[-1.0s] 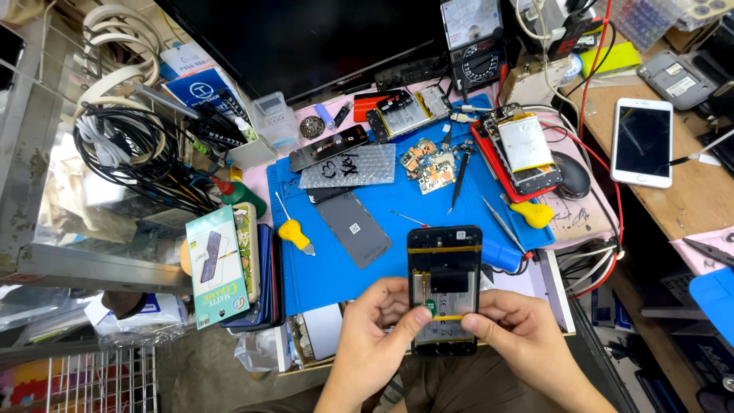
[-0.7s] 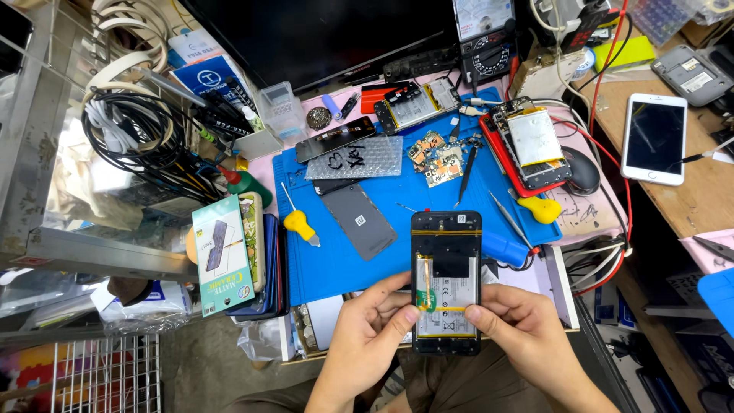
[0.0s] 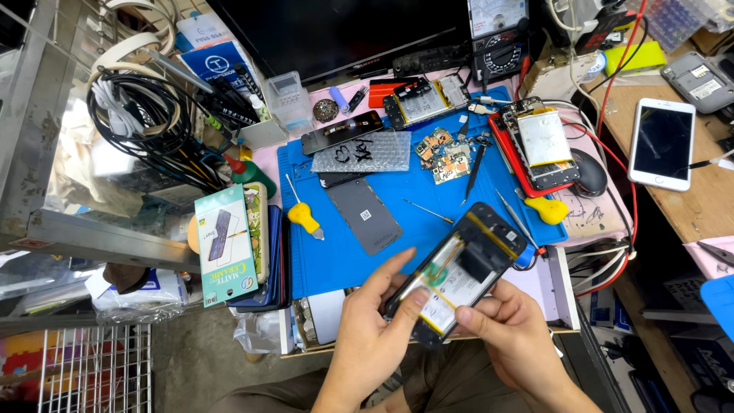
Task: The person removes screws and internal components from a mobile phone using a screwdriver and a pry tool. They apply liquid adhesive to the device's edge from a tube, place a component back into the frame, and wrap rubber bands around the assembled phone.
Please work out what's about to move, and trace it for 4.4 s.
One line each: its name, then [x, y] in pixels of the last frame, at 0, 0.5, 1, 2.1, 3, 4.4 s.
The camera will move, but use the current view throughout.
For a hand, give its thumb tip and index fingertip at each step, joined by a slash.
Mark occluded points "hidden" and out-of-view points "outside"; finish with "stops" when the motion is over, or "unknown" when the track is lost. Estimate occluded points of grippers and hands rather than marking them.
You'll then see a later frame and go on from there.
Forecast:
opened black phone wrapped with rubber bands: [455, 274] [476, 293] [455, 303] [465, 303] [492, 350] [470, 349]
left hand: [424, 298]/[418, 263] [413, 312]/[414, 299] [394, 311]/[405, 304] [429, 355]/[431, 291] [435, 358]/[457, 329] [415, 357]/[430, 335]
right hand: [467, 310]/[458, 284] [495, 297]/[480, 266] [525, 291]/[474, 264] [507, 333]/[497, 262] [516, 359]/[537, 352] [491, 387]/[494, 358]

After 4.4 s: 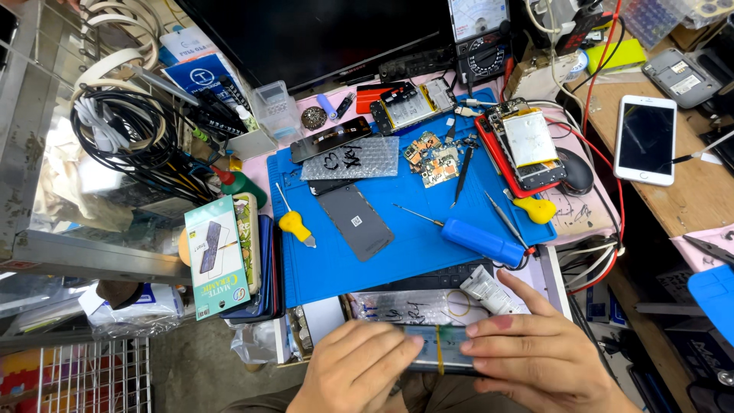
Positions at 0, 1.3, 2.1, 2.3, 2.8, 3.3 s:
opened black phone wrapped with rubber bands: [459, 350] [470, 297] [555, 246] [540, 256] [428, 295] [399, 271]
left hand: [405, 361]/[418, 338] [461, 341]/[460, 313] [441, 367]/[439, 349] [392, 330]/[395, 318] [380, 322]/[386, 315] [312, 291]/[317, 279]
right hand: [481, 386]/[482, 358] [481, 295]/[474, 283] [586, 238]/[580, 233] [562, 259]/[558, 243] [430, 283]/[405, 260] [386, 265]/[355, 255]

